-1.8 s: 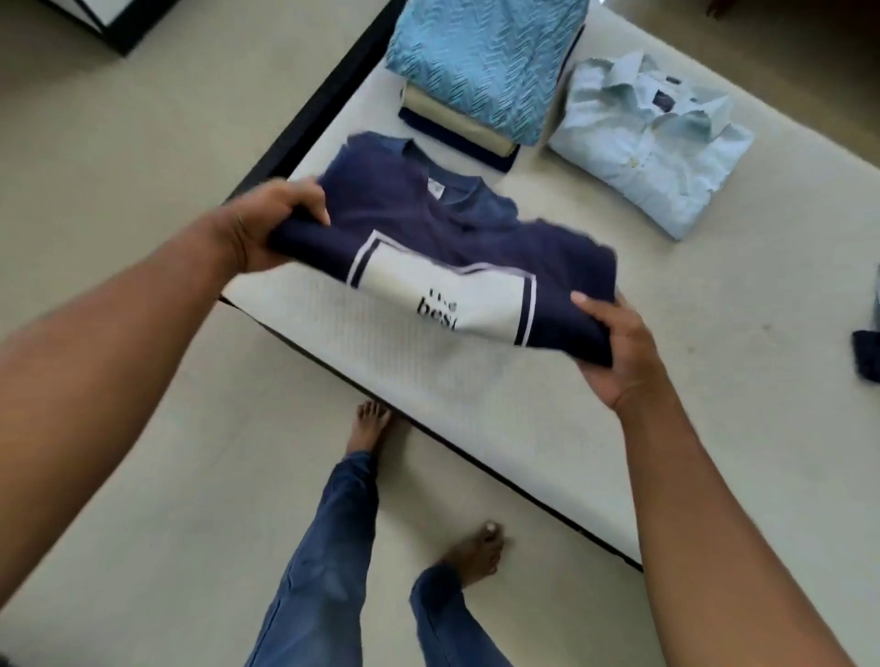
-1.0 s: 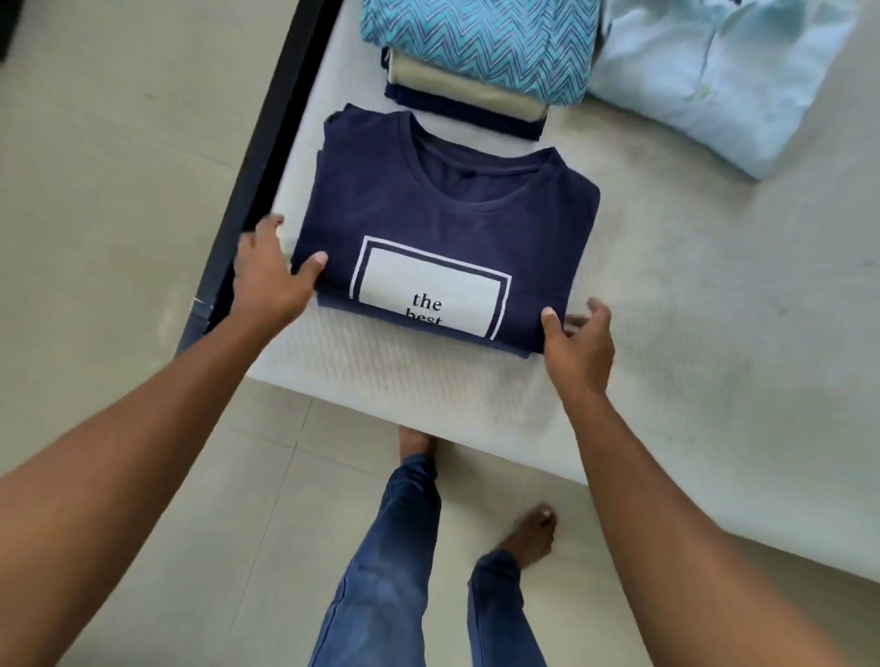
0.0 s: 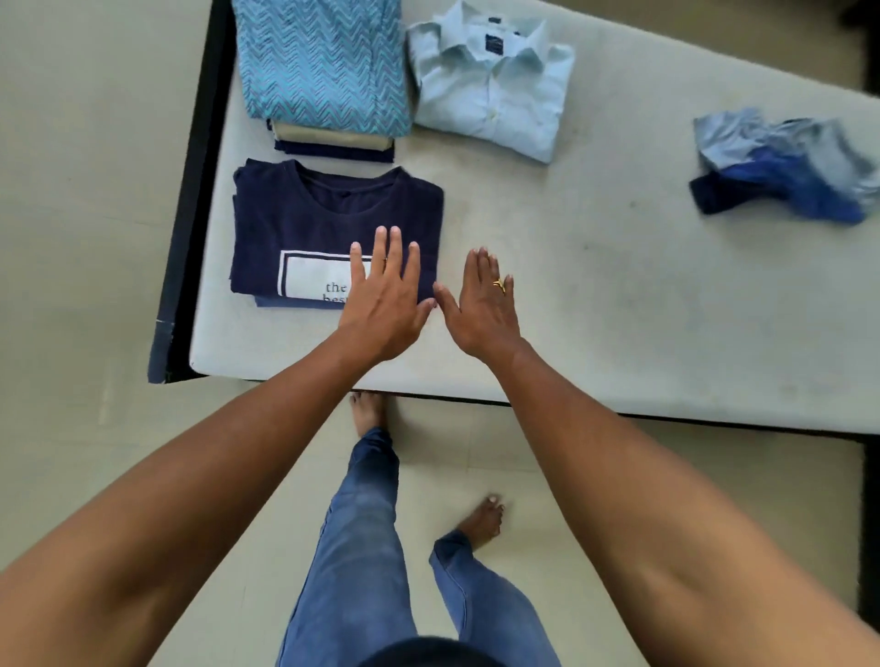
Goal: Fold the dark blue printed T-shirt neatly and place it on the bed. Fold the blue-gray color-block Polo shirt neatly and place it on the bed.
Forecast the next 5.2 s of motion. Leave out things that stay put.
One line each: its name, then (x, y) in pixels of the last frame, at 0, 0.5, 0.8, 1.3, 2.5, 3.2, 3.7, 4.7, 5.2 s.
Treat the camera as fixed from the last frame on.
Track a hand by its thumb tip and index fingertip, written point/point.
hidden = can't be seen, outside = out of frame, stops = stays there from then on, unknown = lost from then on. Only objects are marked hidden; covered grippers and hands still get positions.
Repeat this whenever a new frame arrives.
blue-gray color-block polo shirt: (784, 169) (784, 169) (784, 169) (784, 169) (812, 186) outside outside outside outside
left hand: (434, 297)/(412, 244) (744, 448)/(752, 362) outside outside (790, 242)/(773, 217) outside unknown
right hand: (446, 285)/(483, 254) (780, 446)/(828, 390) outside outside (819, 232)/(823, 228) outside outside unknown

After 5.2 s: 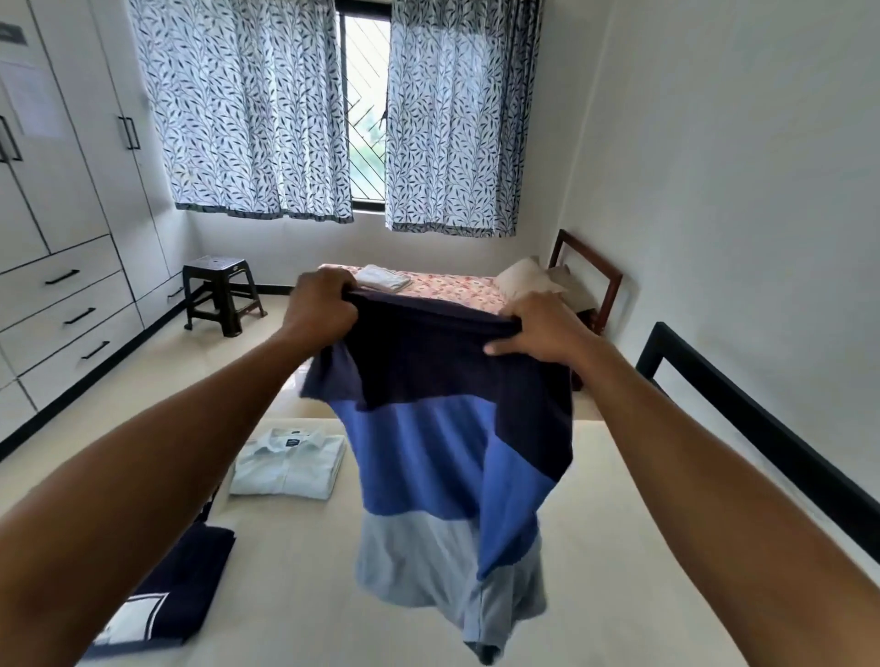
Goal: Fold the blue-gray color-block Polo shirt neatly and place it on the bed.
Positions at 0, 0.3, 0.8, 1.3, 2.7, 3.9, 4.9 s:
blue-gray color-block polo shirt: (440, 461) (423, 427) (422, 441) (396, 493) (458, 470) (423, 450) (418, 507)
left hand: (340, 313)/(355, 301) (319, 321)/(329, 305) (320, 336)/(319, 341) (420, 337)/(437, 331) (416, 470)/(414, 476) (344, 359)/(346, 357) (310, 569)/(316, 561)
right hand: (493, 354)/(517, 347) (531, 332)/(529, 324) (520, 324)/(527, 320) (406, 381)/(426, 366) (487, 298)/(487, 298) (532, 367)/(527, 369) (530, 571)/(518, 564)

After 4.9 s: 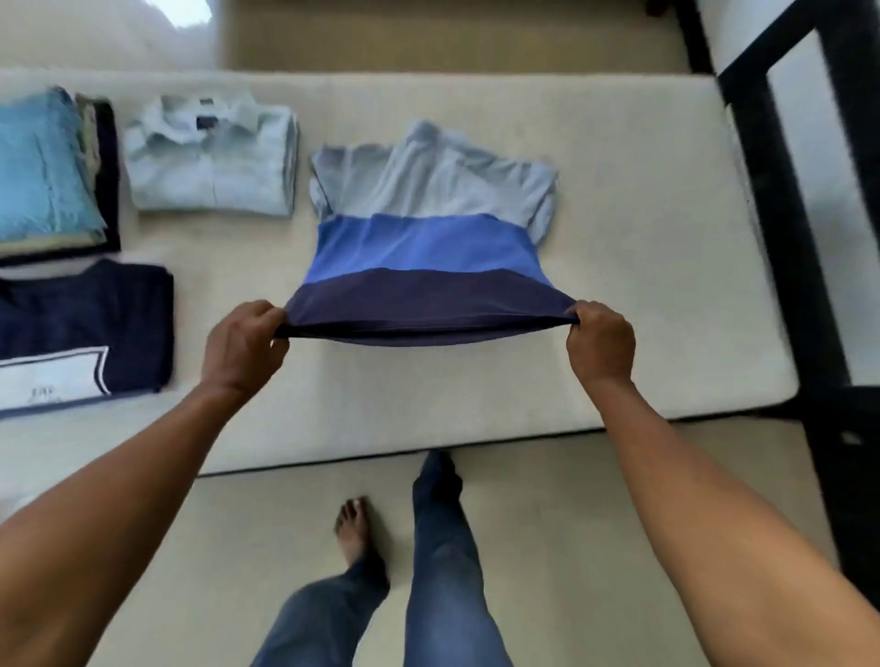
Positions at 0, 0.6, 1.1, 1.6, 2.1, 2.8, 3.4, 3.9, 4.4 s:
blue-gray color-block polo shirt: (426, 245) (421, 284) (431, 272) (448, 275) (455, 271) (443, 262) (449, 277) (448, 279) (411, 283)
left hand: (270, 340)/(275, 330) (308, 421)/(309, 428) (417, 305)/(421, 303) (486, 225)/(499, 194) (499, 225)/(511, 189) (468, 211)/(473, 205) (495, 232)/(483, 232) (476, 202)/(478, 196) (436, 213)/(431, 215)
right hand: (592, 331)/(574, 319) (523, 435)/(512, 425) (544, 344)/(542, 342) (549, 203)/(552, 206) (561, 212)/(561, 217) (538, 198)/(549, 165) (521, 325)/(532, 333) (510, 389)/(517, 382) (462, 373)/(471, 373)

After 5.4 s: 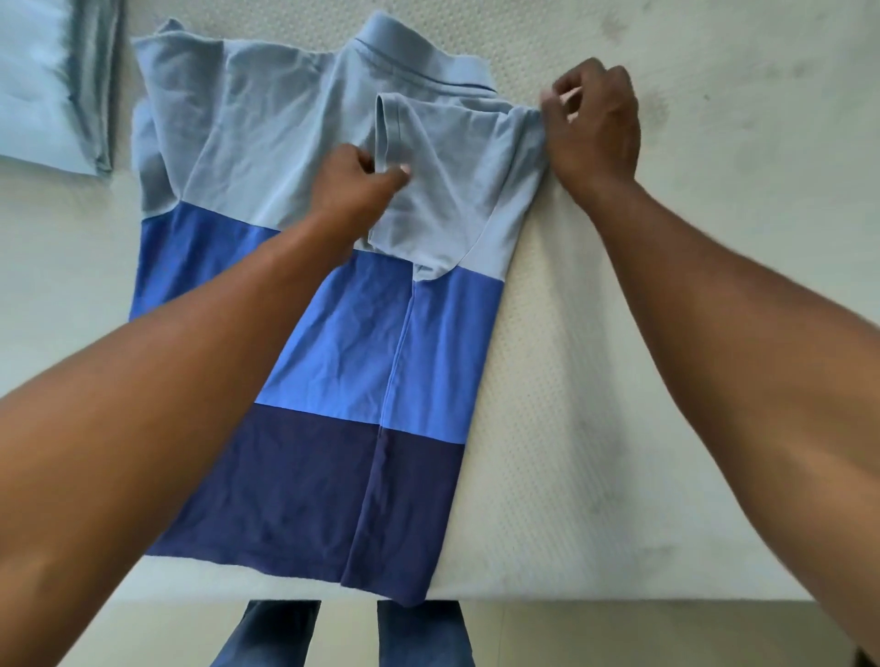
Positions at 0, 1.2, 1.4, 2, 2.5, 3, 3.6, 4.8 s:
blue-gray color-block polo shirt: (344, 323) (306, 299) (302, 315) (286, 325) (242, 330) (250, 328) (232, 337) (352, 341)
left hand: (409, 170)/(388, 178) (417, 304)/(439, 293) (364, 297)/(387, 288) (122, 147)/(126, 173) (94, 128)/(110, 136) (55, 110)/(62, 90) (140, 432)/(127, 418) (217, 488)/(199, 492)
right hand: (555, 94)/(564, 100) (500, 250)/(521, 207) (469, 282)/(472, 260) (272, 249)/(281, 226) (264, 248)/(275, 228) (154, 150)/(149, 124) (62, 101)/(123, 95) (265, 485)/(287, 485)

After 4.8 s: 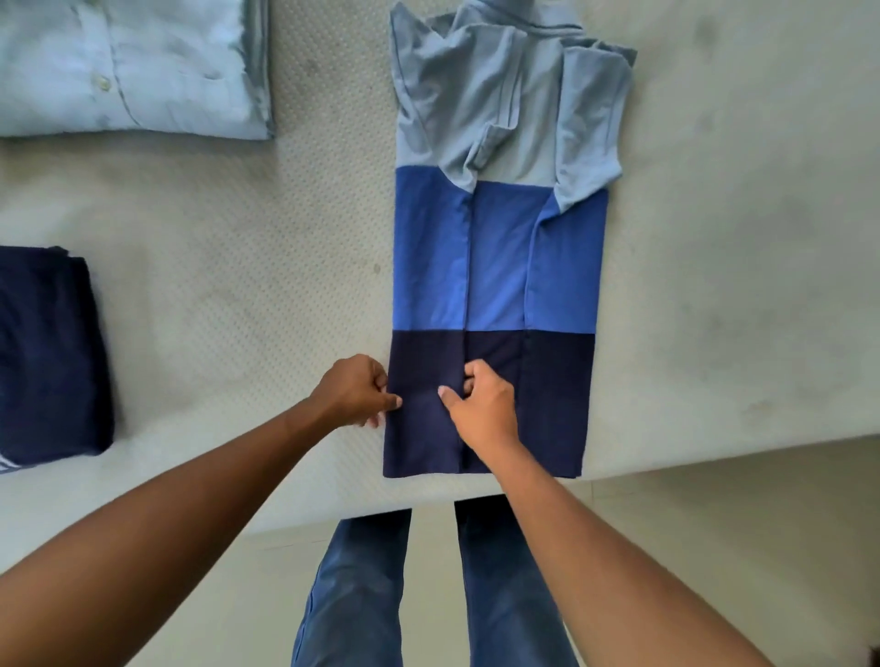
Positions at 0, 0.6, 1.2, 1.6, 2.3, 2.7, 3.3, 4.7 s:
left hand: (399, 401)/(384, 407) (394, 129)/(397, 135) (419, 20)/(400, 24) (413, 16)/outside (409, 89)/(406, 123) (460, 61)/(434, 55) (426, 99)/(380, 93) (420, 225)/(405, 177)
right hand: (440, 392)/(459, 388) (491, 71)/(502, 100) (535, 82)/(536, 90) (512, 126)/(528, 108) (446, 131)/(451, 116) (445, 187)/(451, 163) (428, 208)/(438, 167) (454, 238)/(461, 195)

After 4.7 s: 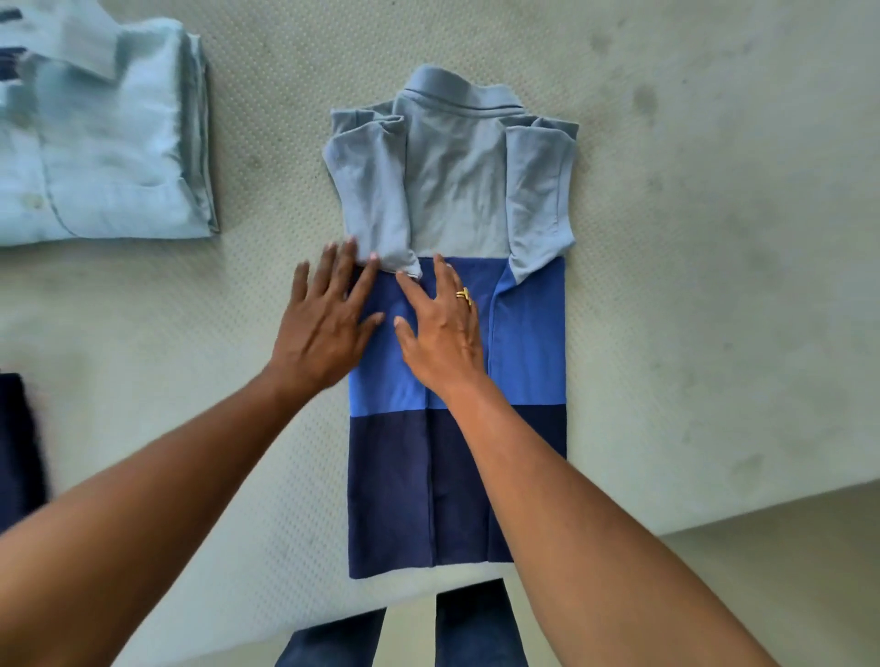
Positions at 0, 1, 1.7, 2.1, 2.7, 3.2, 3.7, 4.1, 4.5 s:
blue-gray color-block polo shirt: (461, 330) (473, 373) (461, 269) (460, 267) (463, 272) (459, 257) (459, 258) (463, 247) (465, 150)
left hand: (372, 309)/(355, 262) (374, 557)/(349, 515) (322, 275)/(326, 276) (367, 378)/(334, 353) (358, 367)/(343, 376) (349, 271)/(339, 269) (370, 374)/(335, 322) (330, 318)/(361, 318) (311, 62)/(335, 96)
right hand: (408, 321)/(412, 277) (573, 524)/(590, 494) (598, 297)/(595, 288) (552, 365)/(572, 353) (563, 353)/(573, 363) (566, 280)/(574, 279) (560, 355)/(587, 336) (602, 311)/(585, 308) (612, 79)/(583, 111)

